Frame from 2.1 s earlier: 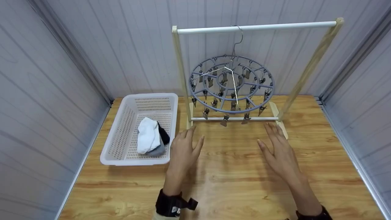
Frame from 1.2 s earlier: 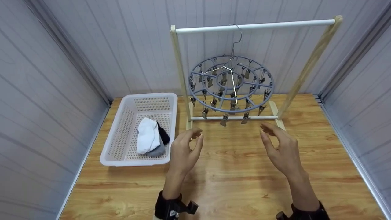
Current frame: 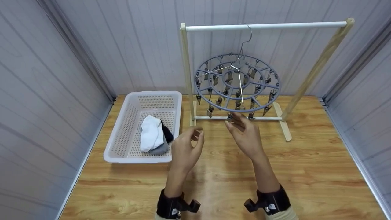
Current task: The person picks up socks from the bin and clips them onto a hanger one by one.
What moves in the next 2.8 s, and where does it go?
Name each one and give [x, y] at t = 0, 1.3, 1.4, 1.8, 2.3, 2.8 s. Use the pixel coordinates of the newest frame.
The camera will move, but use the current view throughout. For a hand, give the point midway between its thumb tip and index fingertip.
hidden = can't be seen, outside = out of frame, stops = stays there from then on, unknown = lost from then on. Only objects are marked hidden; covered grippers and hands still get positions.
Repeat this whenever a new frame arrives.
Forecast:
left hand: [201, 130] [203, 131] [203, 131] [191, 130] [166, 113] [148, 112]

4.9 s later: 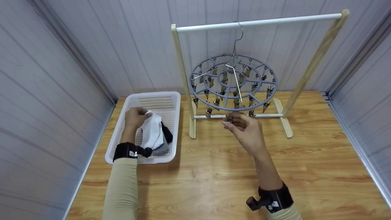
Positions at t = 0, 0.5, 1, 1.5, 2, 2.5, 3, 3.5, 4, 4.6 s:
white sock: [152, 130] [152, 124] [167, 122] [190, 136] [201, 139] [207, 141] [209, 140] [213, 141] [217, 142] [216, 143]
left hand: [147, 112] [146, 105] [156, 105] [182, 118] [193, 123] [203, 126] [206, 126] [211, 127] [215, 128] [214, 127]

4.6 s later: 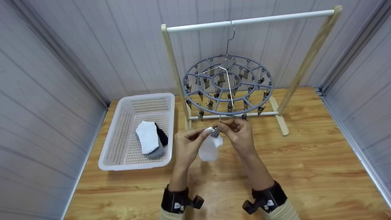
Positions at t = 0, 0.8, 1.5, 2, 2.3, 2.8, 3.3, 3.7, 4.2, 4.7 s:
white sock: [210, 145] [208, 144] [199, 142] [196, 141] [195, 141] [195, 142] [195, 142] [199, 141] [199, 136] [206, 131]
left hand: [208, 128] [205, 127] [194, 125] [190, 124] [189, 124] [190, 124] [190, 125] [193, 126] [191, 126] [185, 125]
right hand: [216, 124] [218, 119] [235, 115] [233, 117] [230, 117] [227, 117] stops

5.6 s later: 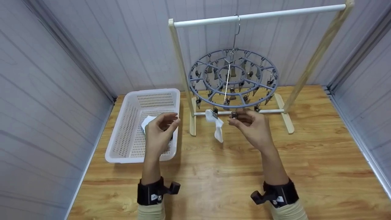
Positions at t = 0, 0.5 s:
left hand: [176, 116] [163, 102]

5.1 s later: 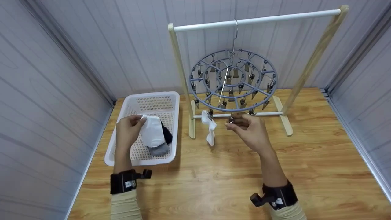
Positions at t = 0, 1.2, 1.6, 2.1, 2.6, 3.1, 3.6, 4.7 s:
white sock: [152, 130] [170, 131] [182, 135] [195, 140] [203, 140] [208, 140] [211, 141] [215, 142]
left hand: [143, 116] [162, 118] [175, 123] [187, 127] [196, 128] [201, 129] [205, 129] [211, 130]

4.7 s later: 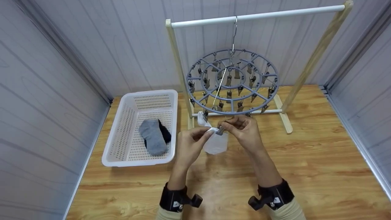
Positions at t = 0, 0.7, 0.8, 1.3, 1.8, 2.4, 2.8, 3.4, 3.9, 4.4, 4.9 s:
white sock: [216, 142] [213, 142] [214, 142] [214, 142] [208, 140] [201, 137] [199, 137] [198, 137] [198, 138] [204, 135] [207, 124]
left hand: [211, 129] [211, 127] [211, 127] [209, 127] [204, 126] [195, 123] stops
right hand: [221, 124] [219, 124] [219, 125] [217, 122] [221, 120] [234, 116] [234, 116] [228, 116] stops

